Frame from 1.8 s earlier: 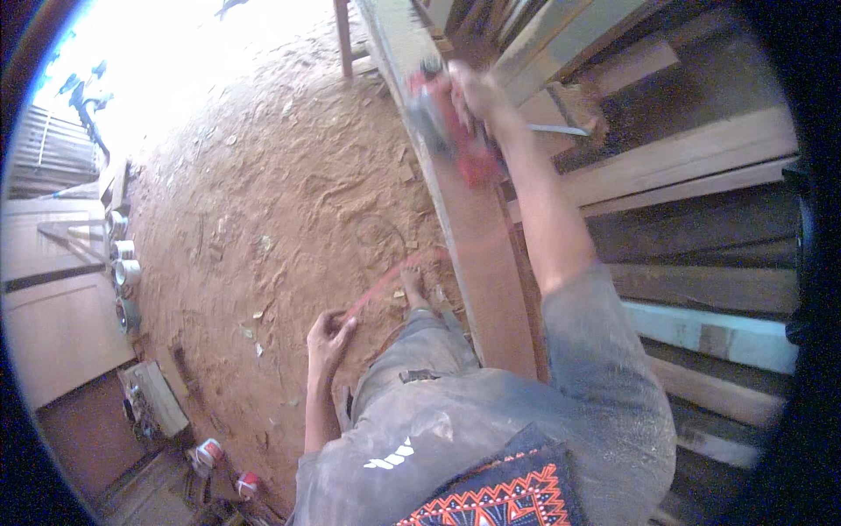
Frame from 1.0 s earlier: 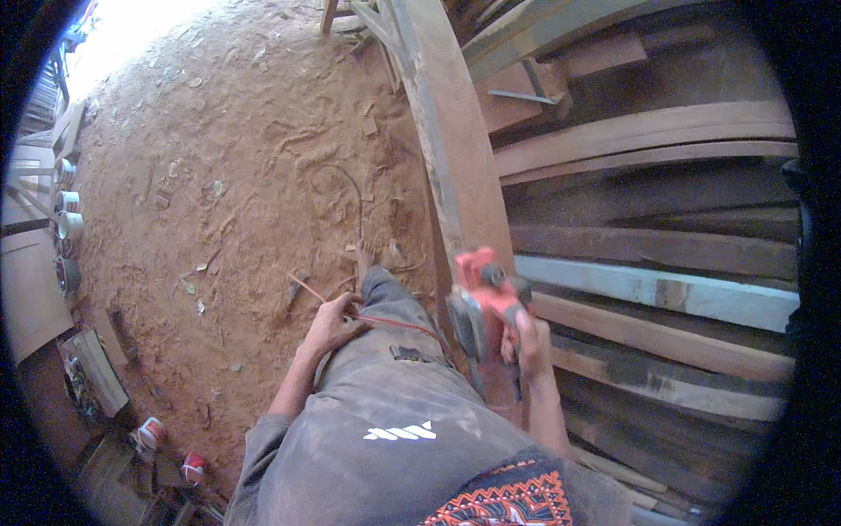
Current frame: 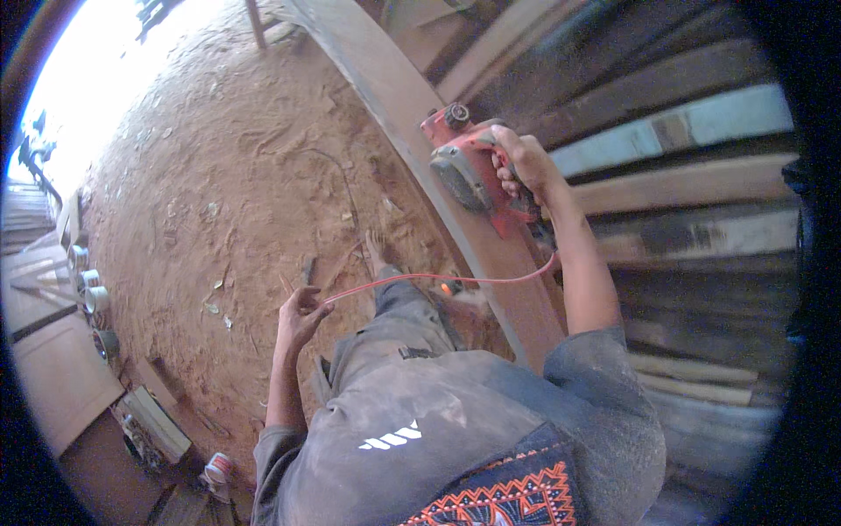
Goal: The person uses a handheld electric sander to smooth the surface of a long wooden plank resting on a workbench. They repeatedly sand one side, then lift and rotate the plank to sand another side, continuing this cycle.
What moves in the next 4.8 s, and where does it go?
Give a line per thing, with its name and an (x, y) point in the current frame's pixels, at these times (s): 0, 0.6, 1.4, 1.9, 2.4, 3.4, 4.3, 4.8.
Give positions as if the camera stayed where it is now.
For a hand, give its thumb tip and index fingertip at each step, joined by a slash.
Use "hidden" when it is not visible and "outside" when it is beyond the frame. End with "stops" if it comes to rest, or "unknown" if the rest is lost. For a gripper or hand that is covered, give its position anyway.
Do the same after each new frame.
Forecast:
red and grey electric planer: (477, 171) (570, 375) (595, 382) (579, 380) (570, 373) (555, 358) (564, 369) (565, 369)
long wooden plank: (414, 125) (414, 125) (405, 210) (333, 226) (401, 215) (301, 111) (467, 69) (270, 125)
orange power cord: (444, 277) (491, 385) hidden hidden hidden hidden hidden hidden
left hand: (331, 307)/(318, 293) (483, 372)/(467, 343) (493, 376)/(494, 361) (419, 410)/(422, 392) (499, 431)/(493, 391) outside/(587, 507) outside/(636, 482) outside
right hand: (498, 126)/(500, 162) (605, 368)/(584, 381) (615, 372)/(597, 380) (596, 368)/(581, 375) (581, 367)/(571, 372) (565, 353)/(558, 354) (577, 359)/(564, 363) (573, 364)/(565, 368)

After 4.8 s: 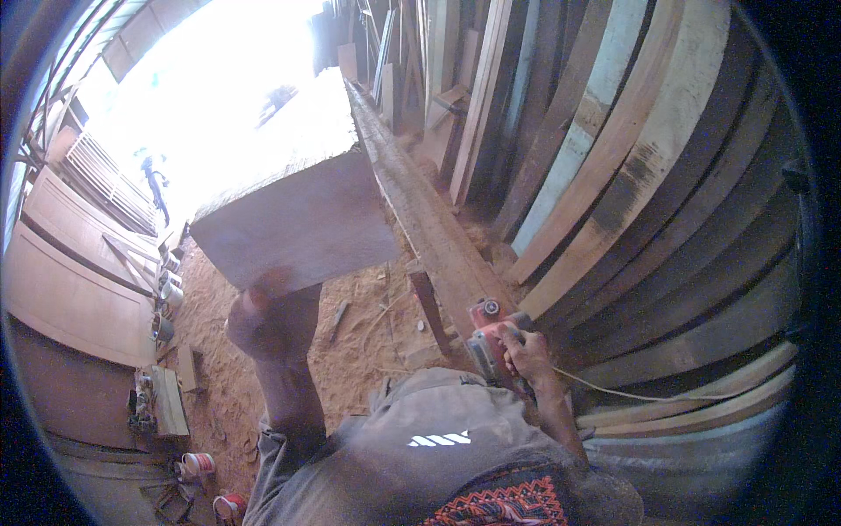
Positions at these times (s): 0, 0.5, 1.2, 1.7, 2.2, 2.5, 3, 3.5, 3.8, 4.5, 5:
red and grey electric planer: (497, 342) (496, 345) (540, 331) (426, 193) (391, 177) (365, 118) (400, 175) (364, 121) (369, 148) (369, 124) (412, 212)
long wooden plank: (302, 151) (294, 176) (386, 161) stops
orange power cord: hidden hidden (457, 381) (445, 314) (388, 258) (377, 185) (371, 234) (374, 191) (377, 227) (370, 197) (370, 245)
left hand: (234, 302)/(271, 239) (220, 310)/(264, 251) (442, 368)/(436, 360) (411, 340)/(411, 333) (342, 264)/(342, 261) (336, 217)/(333, 221) (338, 233)/(339, 231) (320, 224)/(316, 226) (319, 247)/(314, 245) (319, 238)/(314, 239) (349, 233)/(355, 226)
right hand: (499, 330)/(504, 350) (502, 329)/(504, 350) (571, 314)/(557, 332) (463, 156)/(450, 186) (402, 152)/(406, 171) (363, 94)/(365, 108) (409, 161)/(413, 179) (365, 100)/(367, 116) (374, 128)/(381, 144) (369, 99)/(370, 114) (427, 194)/(426, 219)

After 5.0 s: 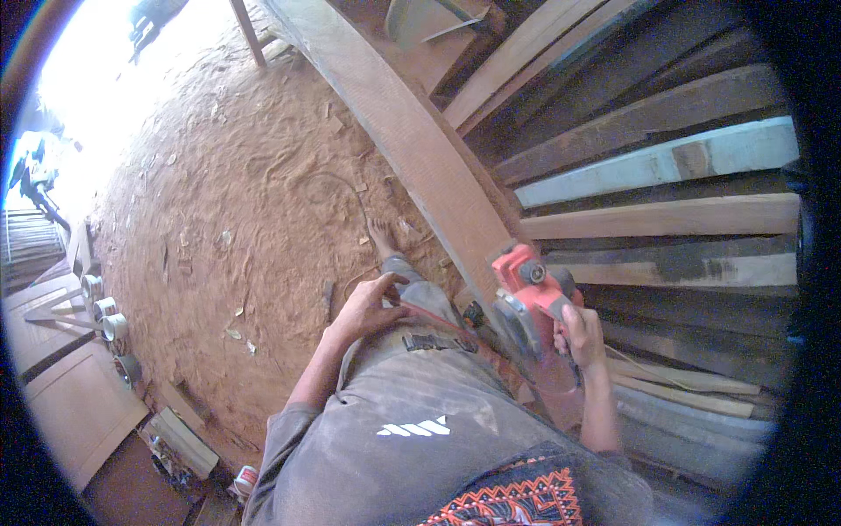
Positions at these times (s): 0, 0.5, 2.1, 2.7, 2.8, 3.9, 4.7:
red and grey electric planer: (535, 312) (416, 113) (362, 34) (537, 322) (543, 333) (589, 397) (581, 388)
long wooden plank: (414, 151) (414, 151) (414, 151) (414, 151) (414, 151) (447, 306) (425, 307)
orange power cord: (453, 331) (412, 252) (393, 178) (483, 364) (484, 369) hidden hidden
left hand: (407, 310)/(401, 283) (317, 271)/(303, 261) (345, 284)/(332, 280) (394, 365)/(383, 348) (403, 372)/(392, 354) (486, 393)/(482, 382) (463, 407)/(452, 393)
right hand: (567, 301)/(559, 329) (436, 78)/(437, 114) outside/(361, 9) (564, 283)/(557, 309) (573, 313)/(563, 335) (602, 384)/(591, 389) (550, 418)/(558, 393)

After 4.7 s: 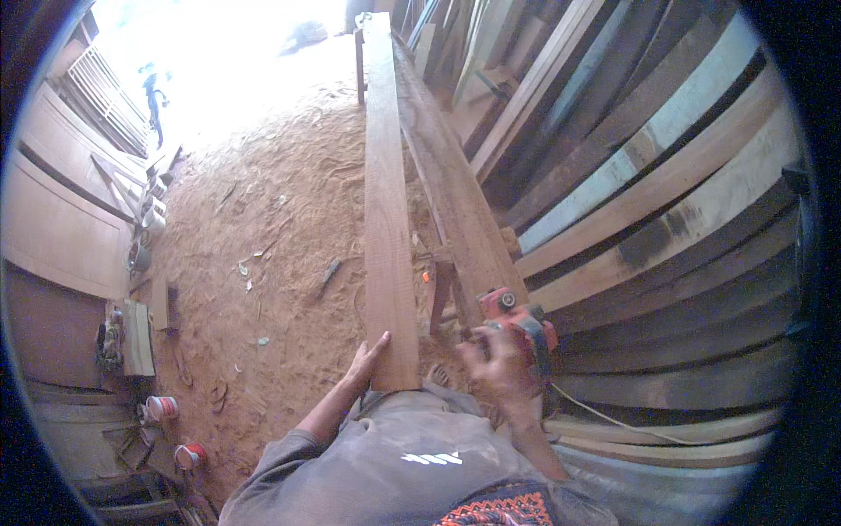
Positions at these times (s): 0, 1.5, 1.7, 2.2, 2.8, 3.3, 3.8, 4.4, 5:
long wooden plank: (386, 210) (443, 94) (442, 94) (459, 82) (459, 74) (450, 75) (466, 88) (467, 81) (466, 75)
left hand: (385, 336)/(384, 338) (423, 184)/(524, 172) (430, 180)/(526, 168) (463, 159)/(555, 156) (468, 156)/(562, 159) (457, 161)/(552, 154) (481, 166)/(546, 163) (491, 159)/(560, 164) (502, 161)/(569, 160)
right hand: (466, 354)/(484, 333) (488, 299)/(546, 188) (483, 300)/(552, 179) (531, 267)/(582, 154) (546, 262)/(591, 152) (532, 282)/(578, 162) (544, 264)/(580, 187) (549, 253)/(587, 177) (564, 269)/(604, 167)

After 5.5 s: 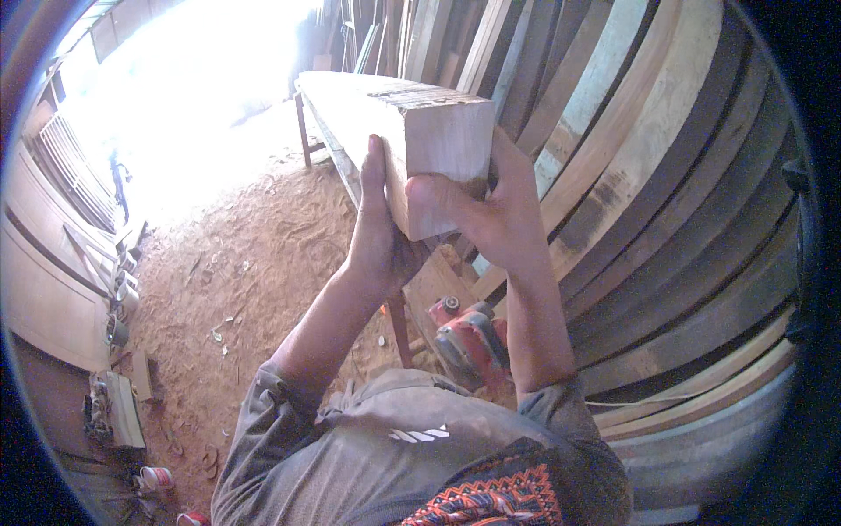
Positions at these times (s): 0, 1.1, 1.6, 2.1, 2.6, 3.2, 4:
red and grey electric planer: (469, 342) (506, 349) (439, 338) (376, 256) (374, 231) (446, 331) (438, 339)
long wooden plank: (371, 109) (398, 260) (460, 278) stops
orange power cord: hidden (417, 390) (434, 397) (457, 387) (416, 378) (430, 421) (396, 408)
left hand: (367, 139)/(445, 142) (407, 321)/(420, 334) (434, 367)/(437, 369) (399, 423)/(396, 420) (327, 391)/(320, 399) (351, 399)/(345, 403) (321, 384)/(317, 384)
right hand: (414, 184)/(437, 118) (528, 337)/(520, 351) (468, 328)/(473, 354) (411, 226)/(419, 250) (407, 204)/(402, 232) (477, 322)/(473, 353) (468, 329)/(472, 362)

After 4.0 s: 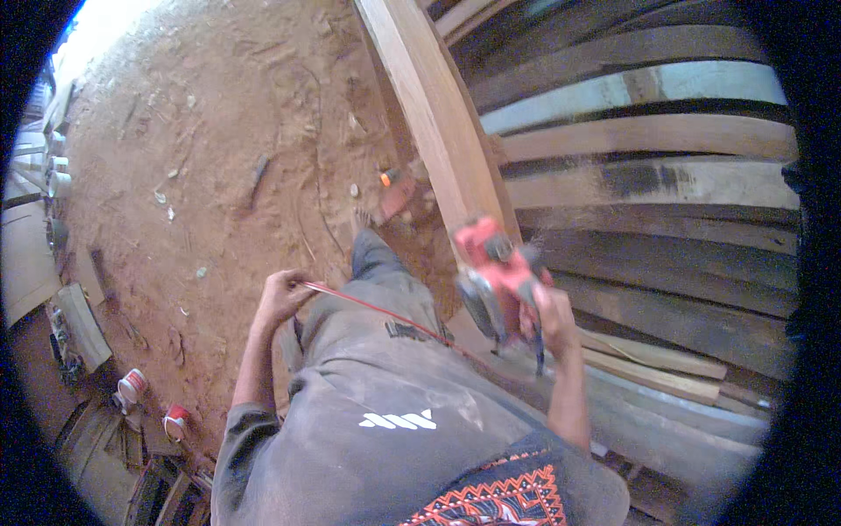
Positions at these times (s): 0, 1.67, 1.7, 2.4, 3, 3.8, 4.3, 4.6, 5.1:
red and grey electric planer: (498, 283) outside outside outside outside (501, 231) (550, 324) (538, 297) (512, 260)
long wooden plank: (431, 112) (431, 112) (431, 112) (431, 112) (431, 112) (431, 112) (414, 96) (385, 106) (363, 105)
orange power cord: (414, 323) outside outside (323, 24) (352, 129) (397, 297) (452, 300) hidden hidden
left hand: (318, 287)/(310, 284) (233, 12)/(227, 19) (233, 11)/(226, 19) (227, 59)/(224, 71) (239, 142)/(235, 149) (307, 264)/(302, 251) (452, 227)/(451, 225) (405, 233)/(407, 233) (385, 246)/(391, 244)
right hand: (536, 285)/(526, 314) outside outside outside outside (540, 204)/(517, 236) (564, 324)/(541, 334) (536, 288)/(524, 298) (518, 233)/(511, 251)

